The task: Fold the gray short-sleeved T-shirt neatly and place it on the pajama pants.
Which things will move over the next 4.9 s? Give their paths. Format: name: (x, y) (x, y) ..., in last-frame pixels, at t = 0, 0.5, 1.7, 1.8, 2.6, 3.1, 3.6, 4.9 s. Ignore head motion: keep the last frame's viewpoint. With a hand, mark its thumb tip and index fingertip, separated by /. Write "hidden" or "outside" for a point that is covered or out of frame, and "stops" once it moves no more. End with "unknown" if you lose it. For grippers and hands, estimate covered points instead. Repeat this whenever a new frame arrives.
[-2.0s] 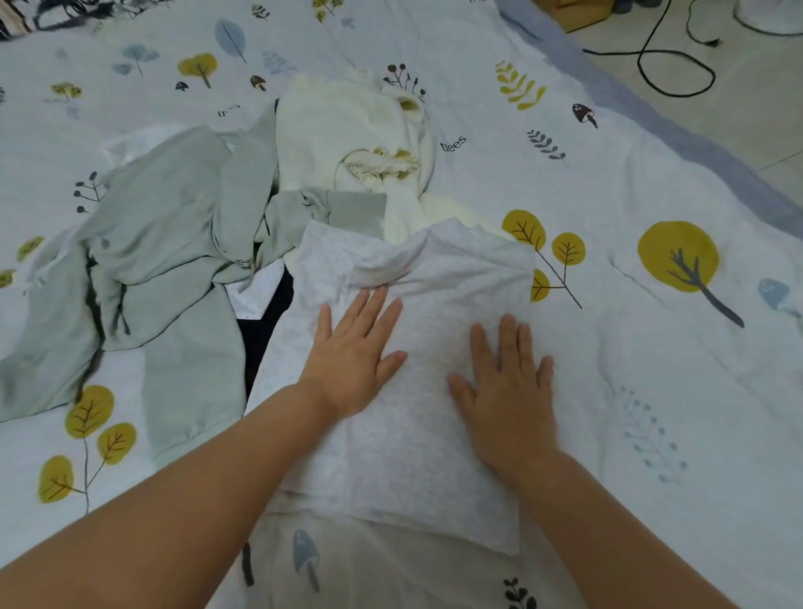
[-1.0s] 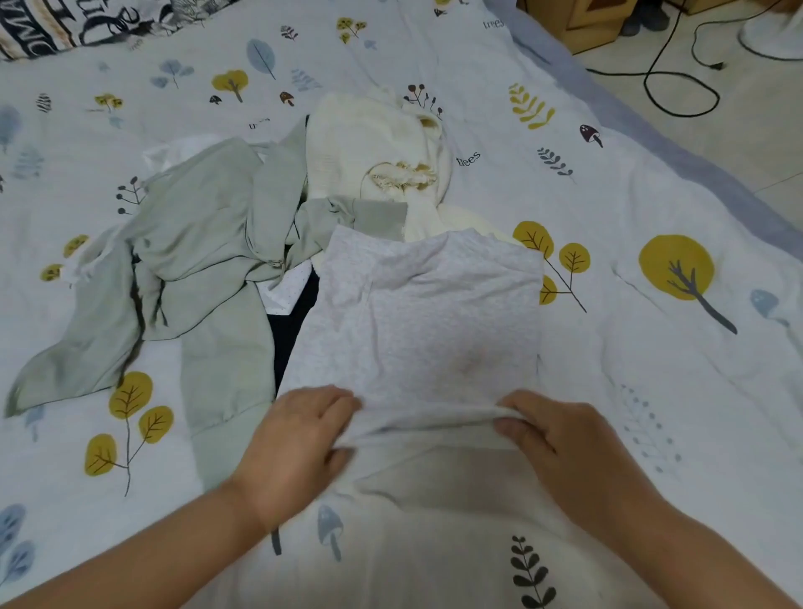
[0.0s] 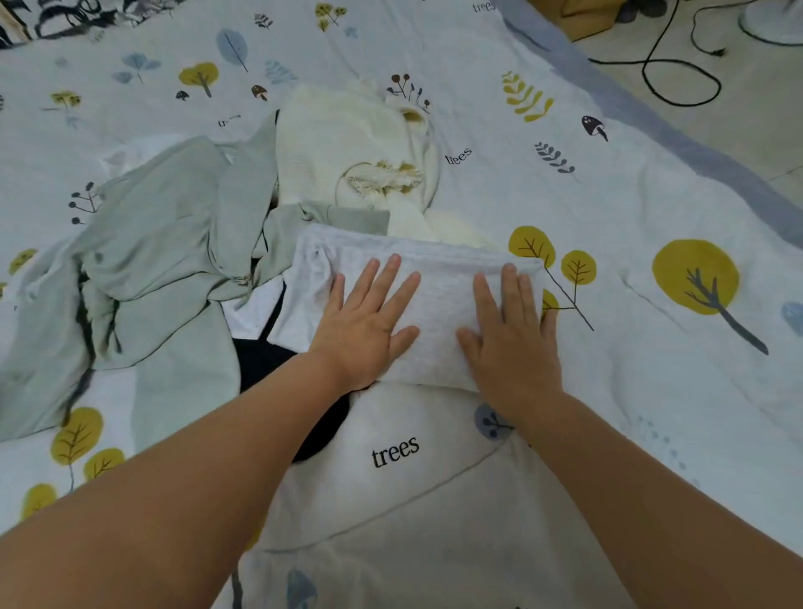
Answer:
light gray T-shirt: (424, 314) (420, 311) outside outside hidden hidden hidden hidden
left hand: (415, 324)/(415, 266) (357, 310)/(322, 307) unknown
right hand: (462, 322)/(483, 267) (479, 341)/(512, 342) unknown

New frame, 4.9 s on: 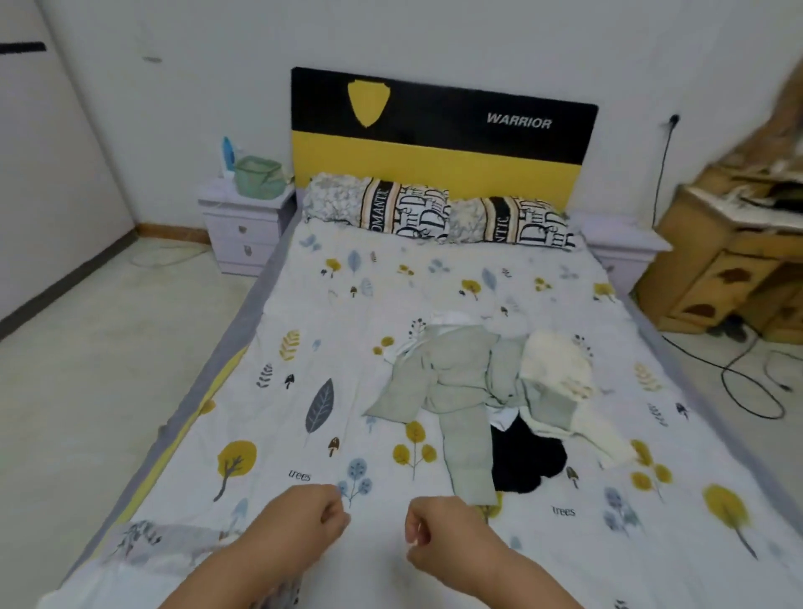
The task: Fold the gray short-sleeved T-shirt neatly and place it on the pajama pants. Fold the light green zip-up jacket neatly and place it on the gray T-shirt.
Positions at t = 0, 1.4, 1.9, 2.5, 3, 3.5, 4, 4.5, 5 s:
light green zip-up jacket: (462, 377) (462, 377) (432, 392) (448, 447) (462, 507) (522, 403) (485, 383) (469, 301) (493, 319)
left hand: (348, 506)/(327, 520) (491, 430)/(482, 407) (477, 411)/(478, 415) (497, 458)/(494, 458) (492, 487)/(493, 524) (550, 418)/(526, 373) (499, 199)/(509, 208) (472, 88)/(464, 113) (648, 68)/(718, 92)
right hand: (410, 545)/(409, 544) (561, 403)/(572, 387) (524, 465)/(525, 447) (532, 462)/(514, 474) (535, 462)/(503, 428) (668, 307)/(687, 258) outside outside outside

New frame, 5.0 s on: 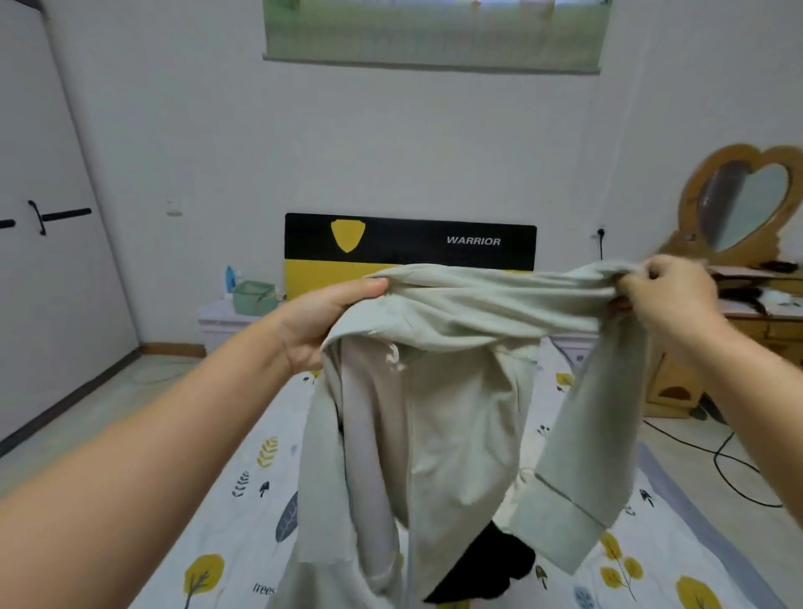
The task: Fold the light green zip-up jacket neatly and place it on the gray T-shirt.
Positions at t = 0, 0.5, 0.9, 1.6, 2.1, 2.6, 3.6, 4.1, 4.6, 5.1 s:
light green zip-up jacket: (433, 414) (399, 481) (382, 497) (462, 474) (470, 486) (455, 500) (417, 607) outside outside outside
left hand: (389, 289)/(414, 300) (417, 316)/(446, 335) (406, 352)/(428, 363) (427, 419)/(417, 419) (443, 368)/(433, 354) (345, 377)/(357, 370) (344, 422)/(324, 442) outside outside (375, 541)/(354, 556)
right hand: (623, 277)/(615, 285) (406, 373)/(431, 355) (423, 383)/(416, 374) (473, 289)/(480, 297) (445, 307)/(486, 324) (548, 391)/(556, 361) (654, 463)/(619, 480) outside outside (542, 575)/(567, 582)

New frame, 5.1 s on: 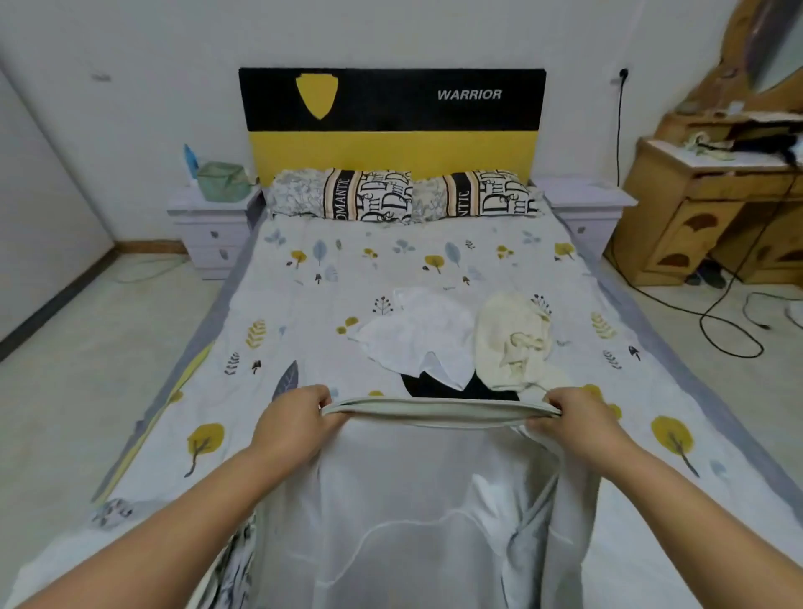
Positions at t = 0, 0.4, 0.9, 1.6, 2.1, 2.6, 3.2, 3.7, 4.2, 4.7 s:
light green zip-up jacket: (420, 515) (411, 460) (406, 451) (411, 472) (415, 493) (407, 514) (423, 522) stops
left hand: (350, 401)/(328, 416) (365, 352)/(346, 362) (369, 352)/(360, 352) (390, 411)/(384, 389) (388, 492)/(391, 484) (301, 582)/(282, 564) (371, 595)/(369, 569) outside (414, 605)/outside (425, 605)/(429, 602)
right hand: (528, 422)/(554, 426) (489, 367)/(497, 369) (471, 362)/(474, 362) (437, 412)/(446, 391) (482, 545)/(474, 508) (492, 585)/(511, 565) outside outside outside outside

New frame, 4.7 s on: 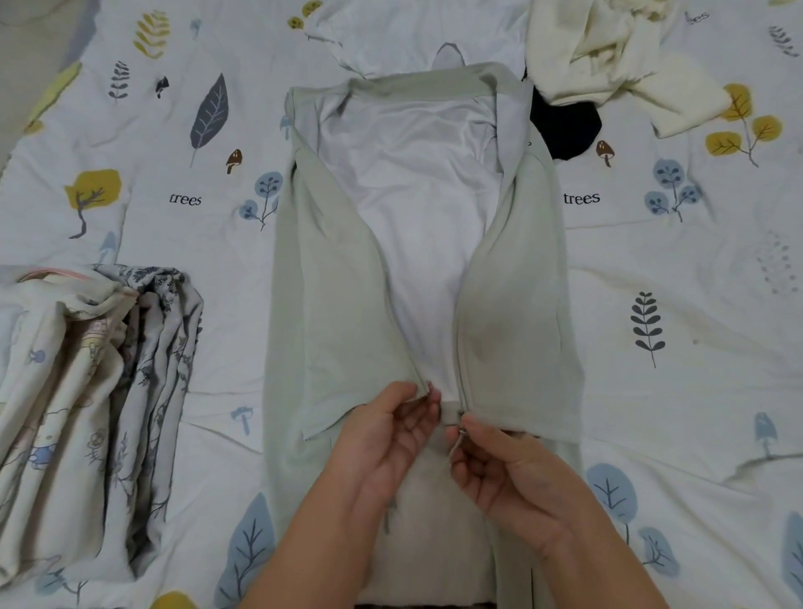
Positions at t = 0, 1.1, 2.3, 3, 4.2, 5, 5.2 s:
light green zip-up jacket: (427, 276) (411, 273) (414, 277) (407, 281) (410, 274) (411, 270) (409, 266)
left hand: (423, 388)/(430, 385) (436, 379)/(439, 374) (430, 392)/(439, 408) (433, 409)/(436, 429) (422, 336)/(417, 347) (433, 254)/(419, 272) (426, 248)/(409, 267)
right hand: (456, 422)/(451, 427) (438, 400)/(427, 393) (419, 415)/(439, 401) (448, 366)/(444, 368) (413, 336)/(408, 330) (432, 237)/(426, 242) (424, 234)/(418, 239)

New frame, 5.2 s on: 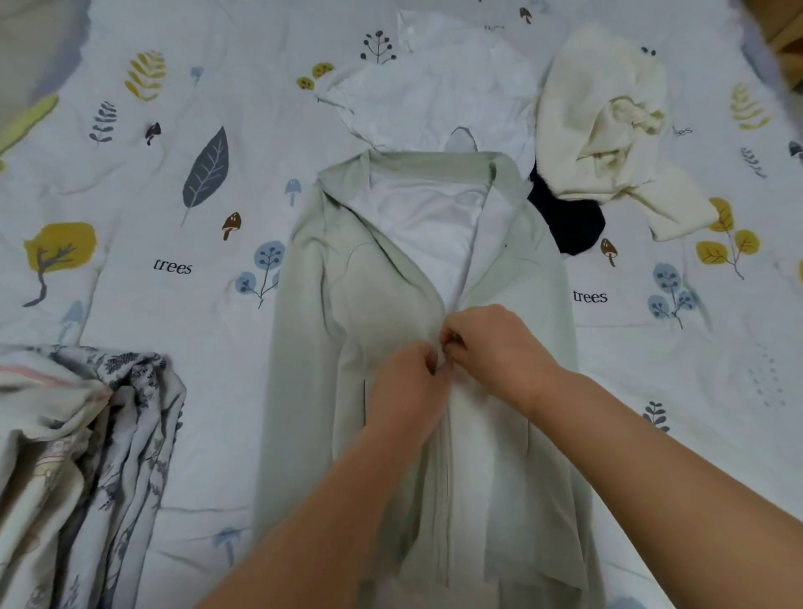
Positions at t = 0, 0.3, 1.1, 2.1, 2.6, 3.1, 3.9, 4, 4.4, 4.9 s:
light green zip-up jacket: (429, 370) (431, 359) (446, 297) (438, 297) (446, 293) (446, 286) (446, 298) (450, 296) (444, 332) (431, 364)
left hand: (446, 351)/(432, 375) (447, 381)/(428, 391) (449, 304)/(430, 318) (277, 216)/(276, 224) (314, 179)/(294, 170) (336, 128)/(311, 110) (406, 244)/(389, 206) (398, 285)/(380, 250) (368, 450)/(337, 431) (283, 457)/(266, 453)
right hand: (448, 339)/(439, 340) (473, 262)/(467, 268) (498, 119)/(491, 117) (570, 234)/(576, 240) (544, 178)/(548, 174) (509, 136)/(527, 116) (463, 225)/(479, 188) (481, 264)/(491, 224) (573, 437)/(572, 405) (548, 505)/(568, 490)

